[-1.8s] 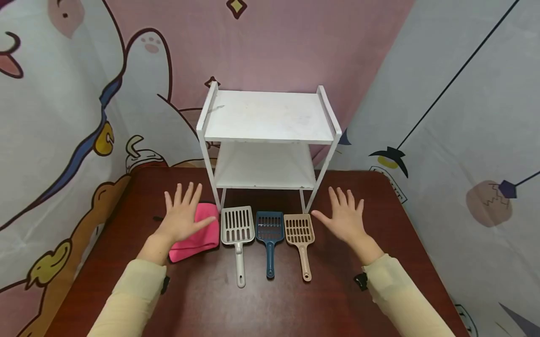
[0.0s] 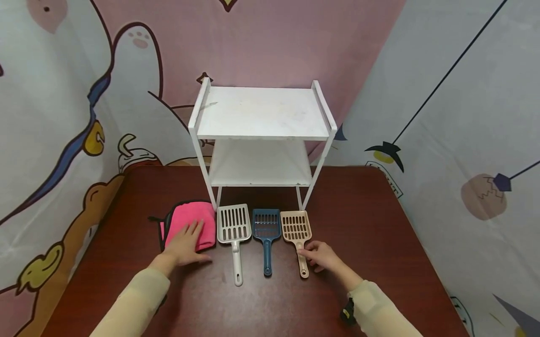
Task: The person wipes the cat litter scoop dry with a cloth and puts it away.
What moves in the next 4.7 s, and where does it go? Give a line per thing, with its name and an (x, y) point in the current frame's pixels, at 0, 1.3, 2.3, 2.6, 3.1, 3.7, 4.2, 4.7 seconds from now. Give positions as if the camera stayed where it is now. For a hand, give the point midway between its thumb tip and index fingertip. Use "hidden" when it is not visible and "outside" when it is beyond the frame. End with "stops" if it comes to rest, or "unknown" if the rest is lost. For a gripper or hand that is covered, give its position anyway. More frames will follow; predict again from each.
pink cloth: (189, 223) (187, 224) (179, 224) (185, 223) (200, 216) (217, 212) (226, 220) (241, 231)
beige litter scoop: (298, 235) (307, 236) (299, 226) (296, 225) (291, 226) (285, 227) (279, 228) (273, 229)
left hand: (212, 239) (191, 216) (179, 209) (187, 208) (203, 202) (223, 198) (238, 200) (265, 221)
right hand: (307, 253) (320, 250) (320, 237) (318, 235) (313, 235) (308, 235) (301, 236) (292, 235)

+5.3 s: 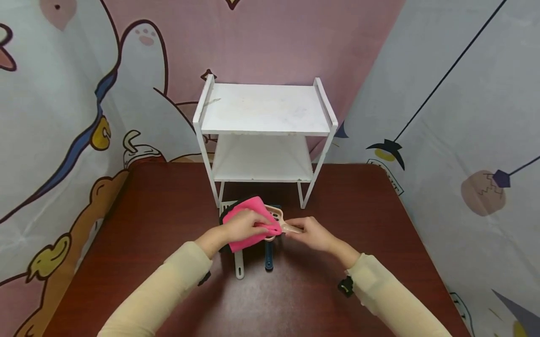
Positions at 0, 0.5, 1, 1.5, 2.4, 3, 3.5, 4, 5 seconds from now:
pink cloth: (250, 221) (246, 216) (238, 220) (218, 217) (234, 214) (228, 209) (212, 210) (223, 212) (237, 214)
beige litter scoop: (276, 222) (273, 223) (268, 223) (268, 227) (263, 227) (263, 224) (270, 221) (269, 215) (265, 218)
left hand: (278, 231) (268, 229) (259, 221) (231, 200) (262, 217) (242, 199) (220, 190) (232, 194) (255, 205)

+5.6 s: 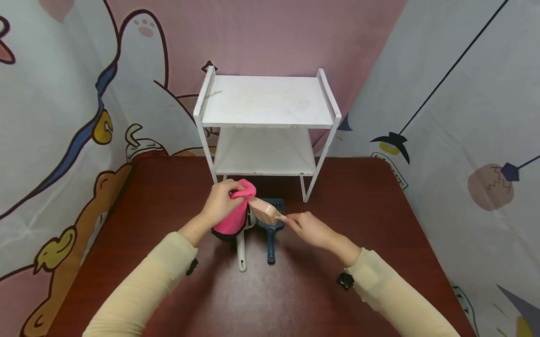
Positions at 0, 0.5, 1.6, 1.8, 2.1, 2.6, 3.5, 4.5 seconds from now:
pink cloth: (233, 211) (228, 213) (227, 207) (229, 207) (231, 205) (245, 206) (226, 202) (242, 205)
left hand: (249, 196) (239, 195) (235, 189) (237, 188) (243, 185) (265, 197) (242, 185) (250, 186)
right hand: (292, 227) (290, 227) (292, 222) (291, 225) (292, 223) (288, 222) (297, 217) (290, 221)

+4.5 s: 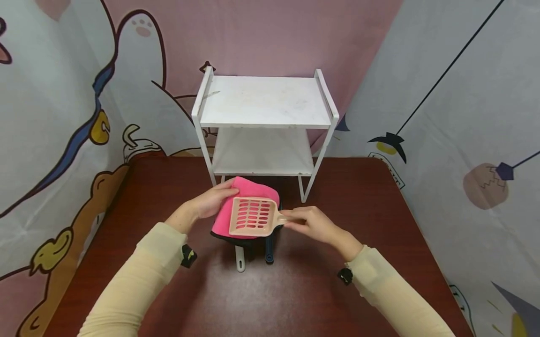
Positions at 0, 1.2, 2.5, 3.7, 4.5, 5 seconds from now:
pink cloth: (240, 205) (232, 207) (238, 206) (203, 205) (194, 202) (192, 203)
beige litter scoop: (260, 217) (277, 213) (271, 216) (287, 183) (299, 112) (298, 110)
left hand: (248, 186) (245, 189) (250, 186) (204, 181) (194, 178) (192, 179)
right hand: (289, 221) (303, 220) (299, 221) (318, 194) (327, 133) (325, 125)

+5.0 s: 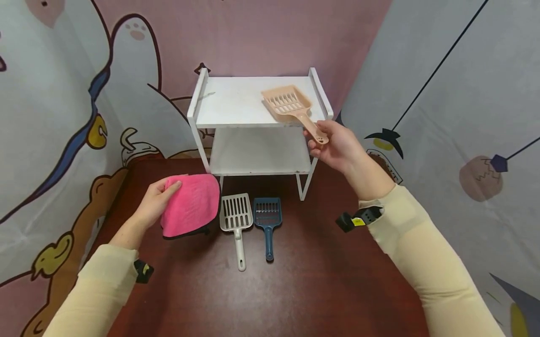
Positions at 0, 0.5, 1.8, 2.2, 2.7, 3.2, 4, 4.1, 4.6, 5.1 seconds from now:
beige litter scoop: (293, 109) (291, 106) (295, 95) (299, 92) stops
right hand: (319, 123) (315, 129) (308, 122) (315, 119) (306, 157) (288, 209) (278, 232) (277, 233) (284, 230) (297, 227)

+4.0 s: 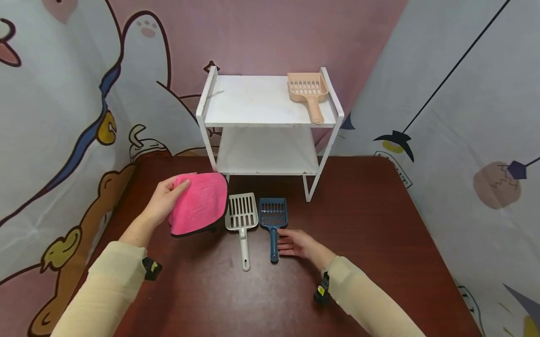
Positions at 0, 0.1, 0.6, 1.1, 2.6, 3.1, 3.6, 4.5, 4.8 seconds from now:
pink cloth: (198, 202) (199, 203) (199, 203) (201, 201) (248, 219) (248, 220) (244, 216) (226, 203) (244, 207)
blue litter scoop: (273, 222) (273, 222) (278, 223) (287, 221) (279, 214) (276, 214) (271, 214) (266, 215) (263, 218)
left hand: (198, 179) (199, 178) (199, 177) (202, 176) (267, 215) (270, 218) (261, 211) (241, 186) (263, 199)
right hand: (284, 233) (283, 234) (290, 232) (303, 228) (294, 218) (291, 219) (289, 218) (290, 222) (283, 222)

